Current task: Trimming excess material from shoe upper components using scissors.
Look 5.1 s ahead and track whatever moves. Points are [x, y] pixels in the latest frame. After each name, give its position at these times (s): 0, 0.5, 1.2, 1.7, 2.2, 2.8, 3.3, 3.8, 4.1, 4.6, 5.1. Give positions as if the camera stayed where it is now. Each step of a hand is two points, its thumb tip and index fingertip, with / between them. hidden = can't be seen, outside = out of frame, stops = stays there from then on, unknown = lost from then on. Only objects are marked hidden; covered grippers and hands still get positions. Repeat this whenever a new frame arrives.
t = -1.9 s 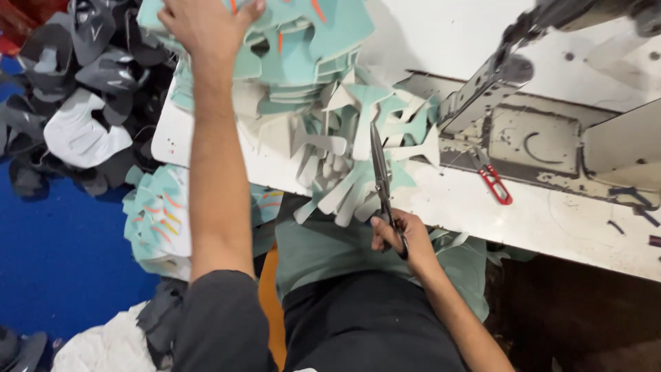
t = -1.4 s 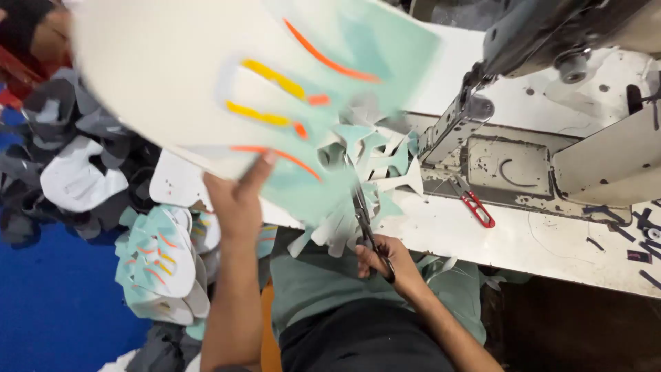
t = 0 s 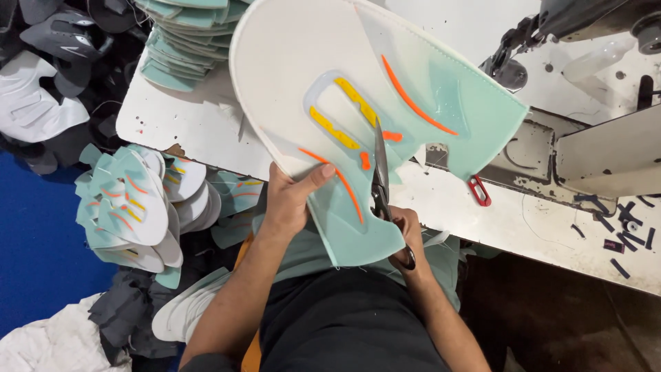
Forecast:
large black-handled scissors: [381, 188] [382, 207] [367, 201] [373, 202] [373, 200] [377, 195] [380, 196] [373, 174] [370, 162] [369, 169] [374, 168]
mint and white shoe upper: [346, 114] [353, 127] [357, 122] [374, 145] [370, 144] [372, 151] [382, 179] [378, 178] [381, 166] [383, 178] [390, 175]
left hand: [330, 170]/[327, 153] [318, 167]/[320, 149] [313, 136]/[292, 100] [329, 153]/[319, 126] [327, 155]/[318, 126] [339, 136]/[328, 105] [349, 167]/[346, 138] [332, 164]/[324, 133] [318, 169]/[318, 146] [322, 173]/[317, 144] [328, 184]/[322, 156]
right hand: [379, 217]/[385, 232] [383, 240]/[385, 243] [366, 238]/[355, 243] [363, 238]/[355, 223] [362, 233]/[362, 240] [364, 228]/[364, 235] [358, 232]/[357, 217] [360, 234]/[357, 223] [368, 230]/[363, 221] [376, 231]/[368, 227] [370, 233]/[360, 229]

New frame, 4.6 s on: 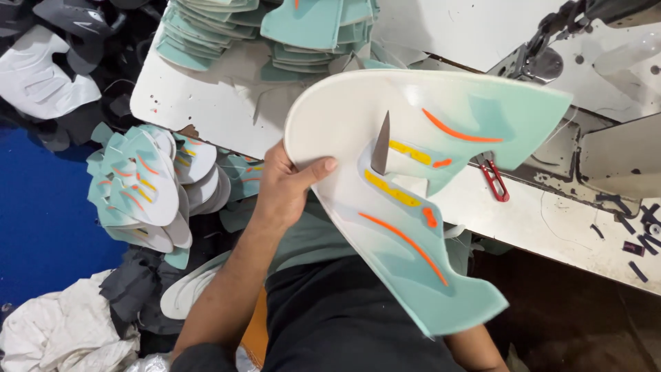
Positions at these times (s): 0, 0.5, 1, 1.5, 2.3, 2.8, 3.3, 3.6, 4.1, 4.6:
large black-handled scissors: [380, 160] [385, 159] [383, 162] [379, 166] [371, 146] [377, 158] [389, 169] [386, 176] [376, 161] [377, 161]
mint and white shoe upper: [398, 170] [406, 167] [406, 167] [404, 161] [373, 126] [379, 148] [388, 170] [384, 192] [360, 196] [369, 205]
left hand: [335, 163]/[331, 134] [341, 174]/[335, 146] [332, 168]/[326, 137] [336, 164]/[327, 137] [333, 161]/[328, 136] [339, 158]/[335, 135] [351, 173]/[348, 152] [347, 179]/[348, 160] [326, 172]/[332, 153] [335, 181]/[342, 158]
right hand: [386, 224]/[377, 219] [379, 225]/[369, 220] [364, 226]/[358, 225] [364, 225]/[362, 214] [369, 231]/[361, 218] [372, 222]/[363, 212] [377, 217]/[373, 204] [379, 220]/[379, 207] [384, 221]/[380, 208] [401, 220]/[387, 209]

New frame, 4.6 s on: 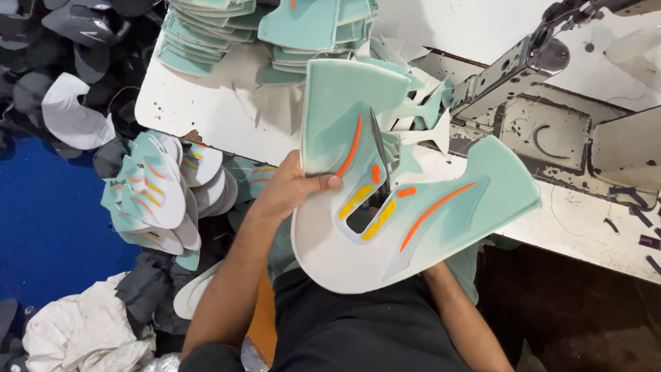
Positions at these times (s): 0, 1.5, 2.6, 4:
large black-handled scissors: [382, 160] [383, 191] [399, 163] [397, 190]
mint and white shoe upper: [374, 205] [150, 191] stops
mint and white shoe upper: hidden outside [363, 79] [375, 123]
left hand: [338, 182]/[345, 159] outside [344, 146]/[342, 125] [327, 159]/[327, 137]
right hand: [407, 219]/[393, 208] [372, 219]/[375, 229] [382, 217]/[381, 201] [397, 224]/[399, 226]

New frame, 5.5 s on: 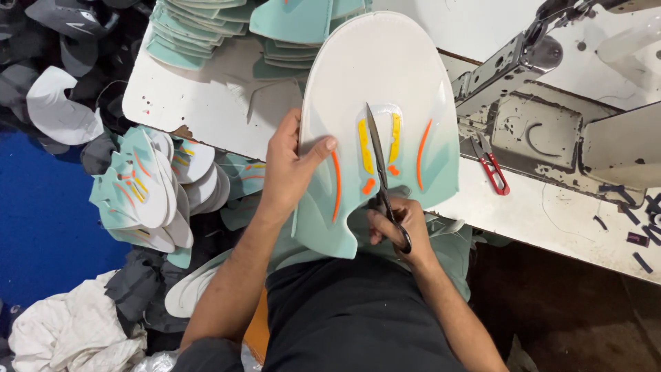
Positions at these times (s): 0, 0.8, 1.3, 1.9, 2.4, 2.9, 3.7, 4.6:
large black-handled scissors: [382, 178] [381, 170] [379, 150] [366, 143] [365, 145] [373, 160] [371, 138] [380, 151]
mint and white shoe upper: [380, 143] [385, 170] [391, 162] [391, 144] [390, 140] [397, 149] [372, 117] [381, 138]
left hand: [334, 137]/[323, 115] [348, 149]/[339, 123] [333, 148]/[326, 121] [312, 155]/[307, 128] [317, 162]/[307, 127] [330, 169]/[319, 136] [332, 146]/[327, 124] [339, 159]/[336, 138]
right hand: [370, 216]/[375, 225] [365, 221]/[363, 205] [367, 219]/[361, 205] [355, 222]/[350, 223] [360, 221]/[358, 225] [367, 229]/[363, 219] [371, 222]/[365, 216] [371, 227]/[377, 199]

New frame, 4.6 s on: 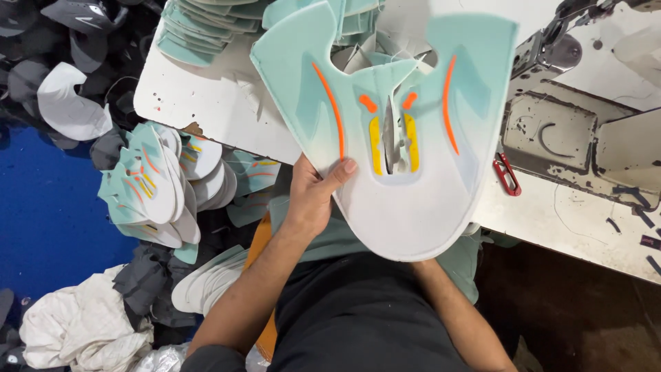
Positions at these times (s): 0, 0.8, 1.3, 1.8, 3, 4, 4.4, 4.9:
large black-handled scissors: [389, 153] [415, 154] [399, 164] [393, 170] [386, 177] [398, 171] [400, 169] [400, 178]
mint and white shoe upper: [393, 143] [412, 162] [403, 173] [399, 176] [362, 206] [194, 122] [100, 173] [145, 187]
left hand: [350, 163]/[347, 141] [367, 183]/[368, 161] [356, 164]/[354, 153] [352, 167]/[352, 157] [332, 171]/[339, 155] [145, 158]/[136, 155] [87, 187]/[31, 220] unknown
right hand: [379, 229]/[386, 202] [382, 217]/[384, 190] [406, 233]/[410, 208] [414, 235]/[417, 210] [405, 223]/[407, 203] [385, 195]/[387, 215] [384, 195]/[387, 215] [384, 204]/[385, 223]

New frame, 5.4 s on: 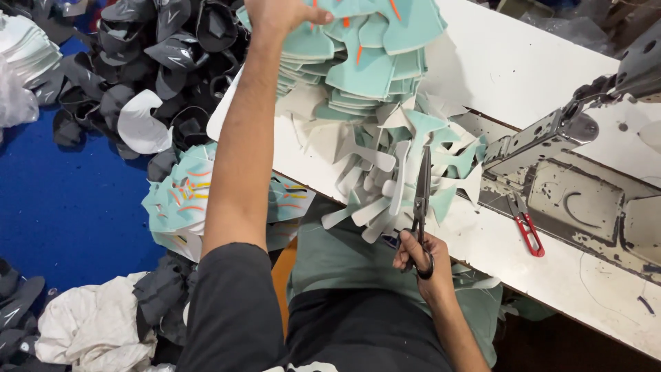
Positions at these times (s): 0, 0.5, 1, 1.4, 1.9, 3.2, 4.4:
large black-handled scissors: [420, 211] [421, 210] [422, 232] [411, 226] [407, 204] [410, 198] [423, 219]
mint and white shoe upper: [320, 21] [354, 53] [350, 102] [353, 99] [374, 120] [382, 127] [400, 156]
left hand: [328, 19]/[296, 7] [344, 134]/[338, 110] [346, 170]/[335, 138] [343, 168]/[339, 139] [359, 179]/[358, 158] [361, 173]/[355, 152] [374, 189]/[374, 169]
right hand: [405, 233]/[404, 251] [403, 232]/[402, 249] [400, 241]/[393, 235] [400, 263]/[381, 252] [394, 261]/[394, 232] [390, 258]/[390, 235] [405, 244]/[391, 227]

